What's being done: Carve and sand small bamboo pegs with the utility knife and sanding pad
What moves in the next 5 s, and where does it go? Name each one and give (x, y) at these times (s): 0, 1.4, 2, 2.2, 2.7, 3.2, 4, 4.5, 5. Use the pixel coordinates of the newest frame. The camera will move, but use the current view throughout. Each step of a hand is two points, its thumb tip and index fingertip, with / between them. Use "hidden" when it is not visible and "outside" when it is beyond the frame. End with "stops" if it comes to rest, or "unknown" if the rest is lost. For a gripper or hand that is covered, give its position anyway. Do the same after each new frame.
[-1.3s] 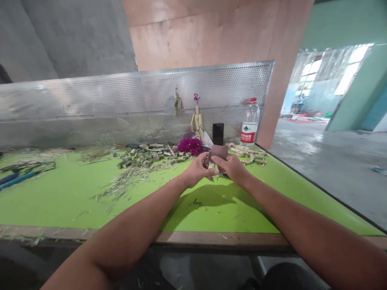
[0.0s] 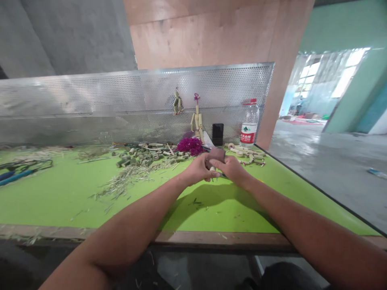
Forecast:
brown sanding pad: (216, 155) (215, 155) (213, 158) (220, 152) (221, 149) (219, 150) (221, 152) (221, 152) (217, 154)
pale carved bamboo peg: (212, 170) (212, 169) (213, 167) (213, 166) (212, 162) (212, 163) (214, 165) (212, 164) (214, 168)
right hand: (210, 161)/(217, 170) (211, 161)/(213, 166) (210, 163)/(215, 169) (211, 158)/(213, 163) (213, 155)/(213, 162) (213, 157)/(214, 164) (213, 157)/(214, 162) (214, 158)/(216, 165) (212, 161)/(214, 166)

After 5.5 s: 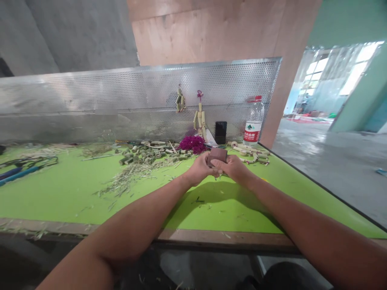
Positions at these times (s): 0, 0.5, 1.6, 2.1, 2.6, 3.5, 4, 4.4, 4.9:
brown sanding pad: (218, 155) (221, 153) (239, 141) (237, 141) (238, 140) (221, 151) (220, 151) (239, 142) (221, 152)
pale carved bamboo peg: (216, 167) (214, 168) (217, 158) (218, 160) (221, 155) hidden hidden (216, 159) hidden
left hand: (228, 172)/(220, 158) (226, 170)/(220, 159) (226, 173)/(221, 152) (224, 174)/(227, 150) (223, 161)/(223, 145) (223, 163)/(222, 162) (222, 163)/(220, 165) (220, 162)/(218, 164) (216, 165)/(217, 162)
right hand: (213, 159)/(212, 163) (215, 156)/(215, 163) (231, 142)/(234, 156) (231, 142)/(230, 153) (232, 140)/(230, 151) (213, 157)/(219, 162) (213, 157)/(228, 167) (229, 144)/(236, 158) (216, 153)/(228, 165)

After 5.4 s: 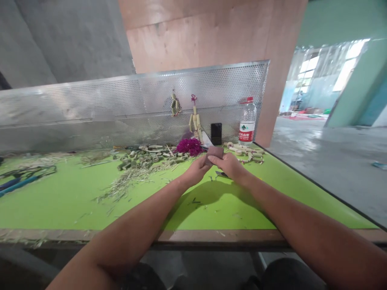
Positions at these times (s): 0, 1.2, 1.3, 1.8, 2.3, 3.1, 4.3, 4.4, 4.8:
brown sanding pad: (215, 153) (223, 149) (229, 146) (225, 148) (222, 149) (221, 150) (229, 147) (220, 151) (227, 150)
right hand: (207, 159)/(221, 169) (216, 153)/(229, 164) (221, 149)/(231, 160) (218, 149)/(226, 160) (215, 152)/(224, 161) (215, 152)/(225, 162) (222, 147)/(229, 158) (214, 153)/(223, 163) (219, 150)/(231, 159)

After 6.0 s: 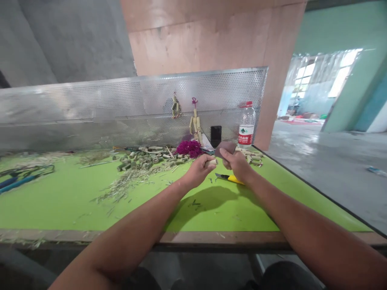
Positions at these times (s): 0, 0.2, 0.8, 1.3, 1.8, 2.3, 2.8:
brown sanding pad: (226, 149) (216, 155) (222, 152) (222, 151) (222, 153) (225, 152) hidden
right hand: (219, 150)/(226, 161) (210, 158)/(220, 168) (214, 156)/(224, 164) (215, 154)/(226, 164) (215, 155)/(226, 165) (218, 156)/(227, 166) unknown

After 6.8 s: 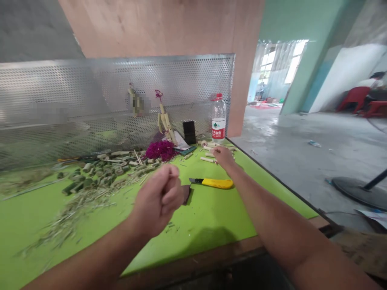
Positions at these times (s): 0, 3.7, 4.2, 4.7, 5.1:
right hand: (213, 151)/(211, 154) (210, 153)/(210, 157) (208, 156)/(208, 160) stops

